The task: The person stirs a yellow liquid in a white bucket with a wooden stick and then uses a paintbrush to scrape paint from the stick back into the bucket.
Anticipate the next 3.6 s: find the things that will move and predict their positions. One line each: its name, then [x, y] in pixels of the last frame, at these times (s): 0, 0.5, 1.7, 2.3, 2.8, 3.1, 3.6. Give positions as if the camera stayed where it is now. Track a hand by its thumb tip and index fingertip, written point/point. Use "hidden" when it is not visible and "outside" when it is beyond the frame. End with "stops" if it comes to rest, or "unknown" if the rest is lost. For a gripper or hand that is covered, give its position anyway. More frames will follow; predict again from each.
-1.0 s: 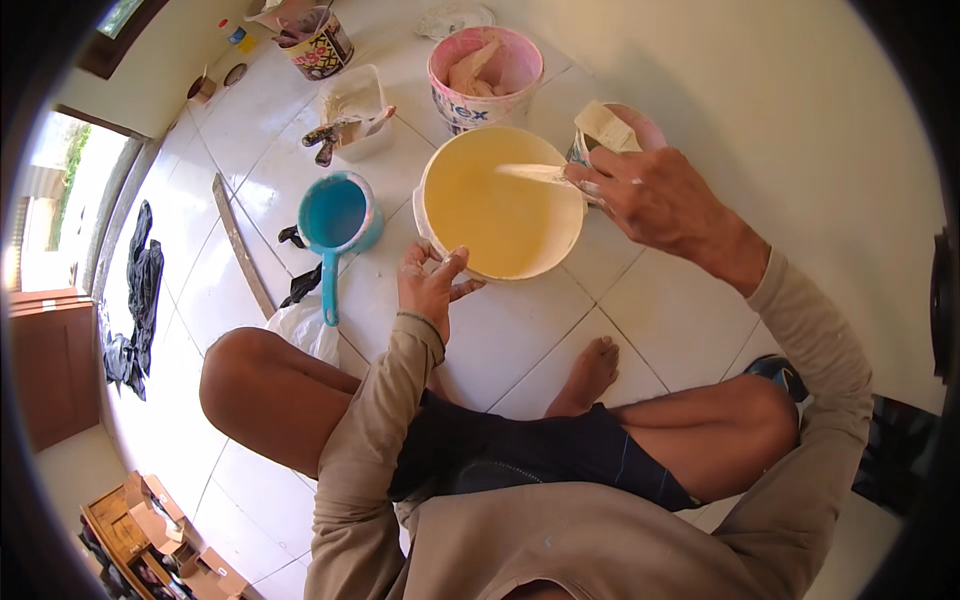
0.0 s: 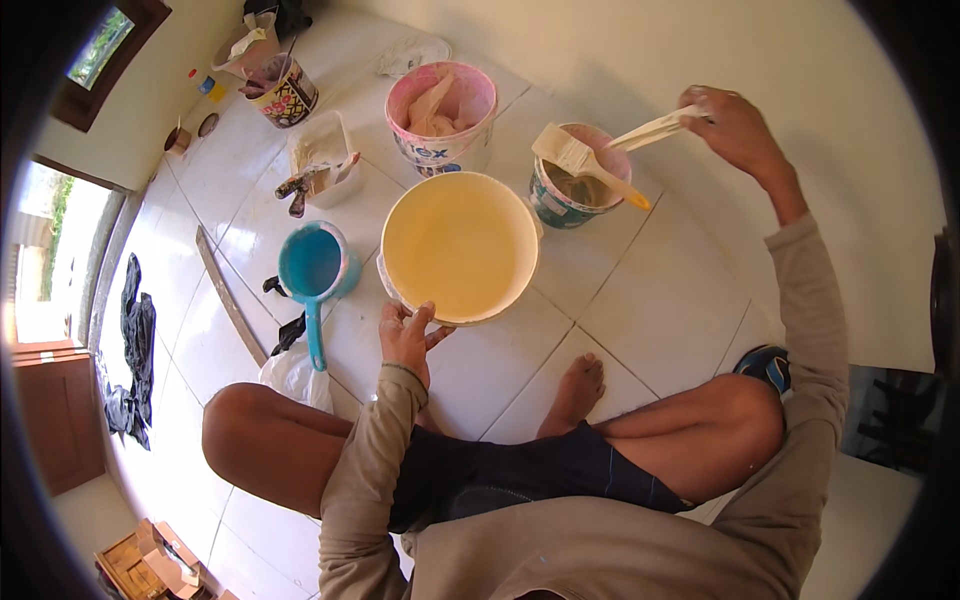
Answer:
white bucket of yellow paint: [459, 247] [460, 250] [468, 254] [540, 191] hidden hidden hidden
wooden stirring stick: [657, 129] [625, 155] [623, 163] stops
paintbrush with yellow handle: [588, 163] [588, 163] [589, 145] [901, 272] hidden hidden hidden
left hand: [428, 300]/[416, 305] [418, 309]/[415, 305] [437, 317]/[425, 300] [378, 530]/[342, 395] unknown
right hand: [690, 118]/[692, 111] [655, 147]/[653, 132] [633, 204]/[620, 197] [907, 341]/[879, 348] unknown

